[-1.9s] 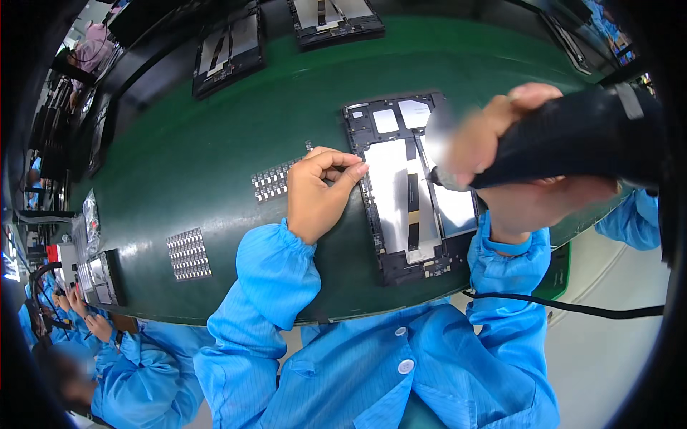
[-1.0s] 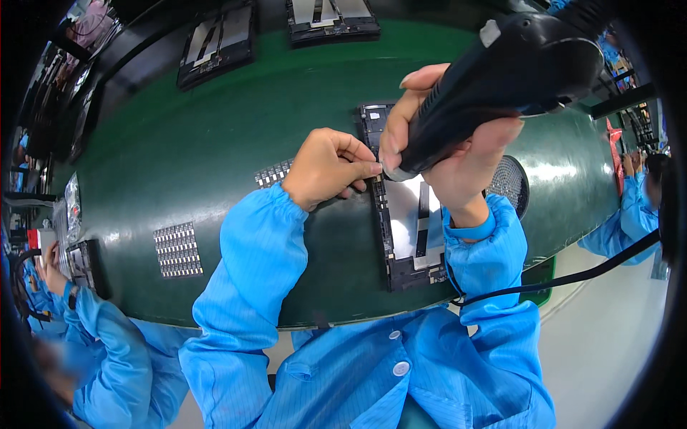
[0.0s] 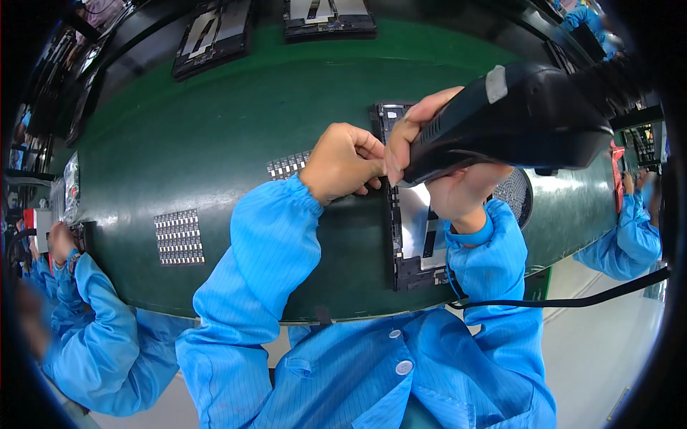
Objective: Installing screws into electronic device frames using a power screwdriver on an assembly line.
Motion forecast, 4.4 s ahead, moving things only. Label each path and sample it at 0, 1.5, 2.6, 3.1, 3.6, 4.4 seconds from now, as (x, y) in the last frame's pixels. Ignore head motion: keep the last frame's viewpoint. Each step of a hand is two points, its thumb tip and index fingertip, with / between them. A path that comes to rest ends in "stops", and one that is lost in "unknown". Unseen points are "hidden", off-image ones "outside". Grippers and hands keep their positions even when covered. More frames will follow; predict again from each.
black power screwdriver: (505, 120) (581, 161) (600, 170) (544, 112) (519, 92) (511, 104)
narrow strip of metal clips: (289, 166) (289, 166) (289, 166) (293, 157) (280, 151) (276, 152)
left hand: (381, 166)/(383, 167) (347, 160)/(349, 156) (367, 202)/(372, 197) (333, 176)/(334, 165) (299, 151)/(297, 143) (299, 162)/(312, 150)
right hand: (525, 179)/(401, 112) (592, 178)/(550, 139) (617, 203)/(572, 131) (568, 144)/(474, 89) (555, 123)/(441, 69) (539, 158)/(426, 98)

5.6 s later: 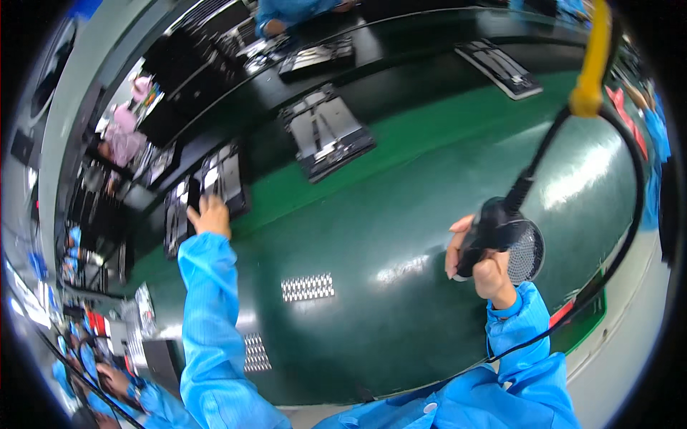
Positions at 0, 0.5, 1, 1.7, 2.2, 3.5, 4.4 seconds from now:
black power screwdriver: (488, 234) (452, 221) (561, 179) (580, 188) (575, 186) (449, 200) (421, 217)
black tablet frame: (223, 179) (213, 181) (367, 242) (438, 270) stops
left hand: (218, 224)/(215, 199) (184, 207)/(179, 190) (323, 286)/(332, 265) (434, 306)/(427, 275) (410, 290)/(410, 283) (396, 263)/(390, 258) (398, 258)/(394, 248)
right hand: (474, 267)/(452, 227) (428, 250)/(456, 223) (501, 206)/(521, 191) (530, 202)/(544, 191) (525, 200)/(541, 191) (366, 248)/(384, 221) (366, 249)/(374, 222)

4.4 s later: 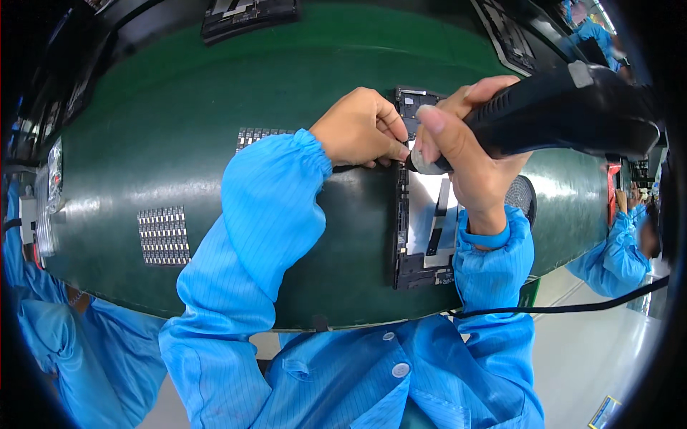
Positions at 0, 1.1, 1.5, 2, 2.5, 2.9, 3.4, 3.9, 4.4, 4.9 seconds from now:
black power screwdriver: (542, 116) (565, 139) (568, 146) (548, 96) (533, 85) (533, 81) (590, 172) (558, 204) (525, 194) (529, 181)
black tablet frame: (432, 198) (432, 198) (432, 198) (432, 198) (432, 198) (432, 198) (442, 179) outside outside outside
black tablet frame: (505, 36) (505, 36) (505, 36) (505, 36) (505, 36) (505, 36) (505, 36) (505, 36) (426, 8) (416, 4)
left hand: (406, 155)/(400, 142) (394, 185)/(392, 172) (397, 188)/(389, 173) (396, 198)/(377, 176) (398, 198)/(379, 178) (397, 198)/(378, 178) (418, 276)/(435, 254) (324, 28)/(317, 13) (440, 65)/(433, 27) (426, 33)/(452, 14)
right hand: (424, 115)/(469, 87) (438, 131)/(488, 98) (438, 132)/(490, 98) (436, 88)/(465, 69) (424, 86)/(452, 68) (404, 97)/(441, 69) (532, 139)/(564, 122) (498, 193)/(531, 173) (517, 227)/(509, 183) (522, 220)/(526, 184)

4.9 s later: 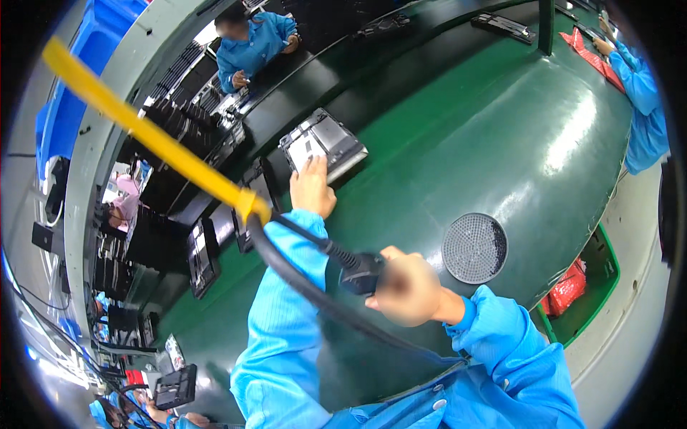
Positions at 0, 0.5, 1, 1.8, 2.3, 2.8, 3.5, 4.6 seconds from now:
black power screwdriver: (365, 275) (418, 191) (402, 169) (481, 184) (470, 183) (466, 191) (397, 260) (310, 255)
black tablet frame: (323, 148) (362, 294) (372, 298) (384, 292) stops
narrow strip of metal clips: (285, 319) (285, 319) (285, 319) (287, 316) (303, 323) (303, 323) (286, 327) (286, 327)
left hand: (322, 187)/(322, 156) (376, 369)/(366, 333) (356, 328)/(323, 294) (275, 325)/(265, 307) (288, 330)/(280, 319) (284, 328)/(277, 324) (341, 301)/(340, 297) (344, 290)/(341, 296)
right hand: (364, 308)/(374, 273) (386, 249)/(390, 220) (363, 206)/(374, 185) (426, 219)/(441, 201) (415, 222)/(431, 206) (413, 231)/(428, 214) (357, 279)/(370, 242) (290, 287)/(289, 264)

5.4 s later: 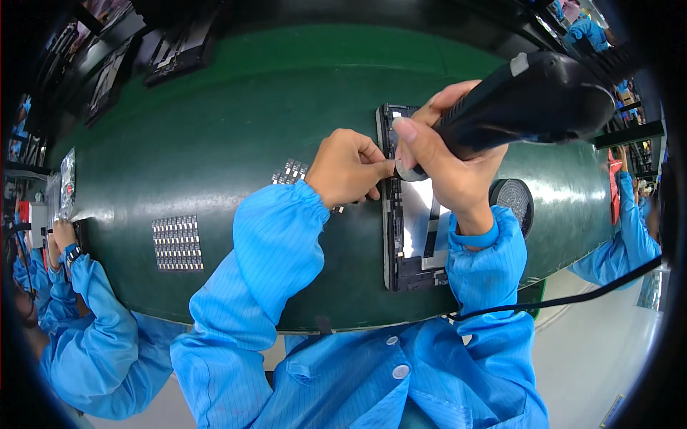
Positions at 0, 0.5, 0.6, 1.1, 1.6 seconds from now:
black power screwdriver: (510, 107) (510, 110) (523, 112) (595, 200) (586, 176)
left hand: (390, 167)/(378, 176) (392, 166)/(378, 174) (394, 168)/(380, 176) (381, 167)/(363, 171) (373, 165)/(359, 171)
right hand: (402, 127)/(435, 97) (394, 132)/(430, 90) (426, 126)/(452, 84) (606, 218)/(577, 167) (586, 183)/(560, 153)

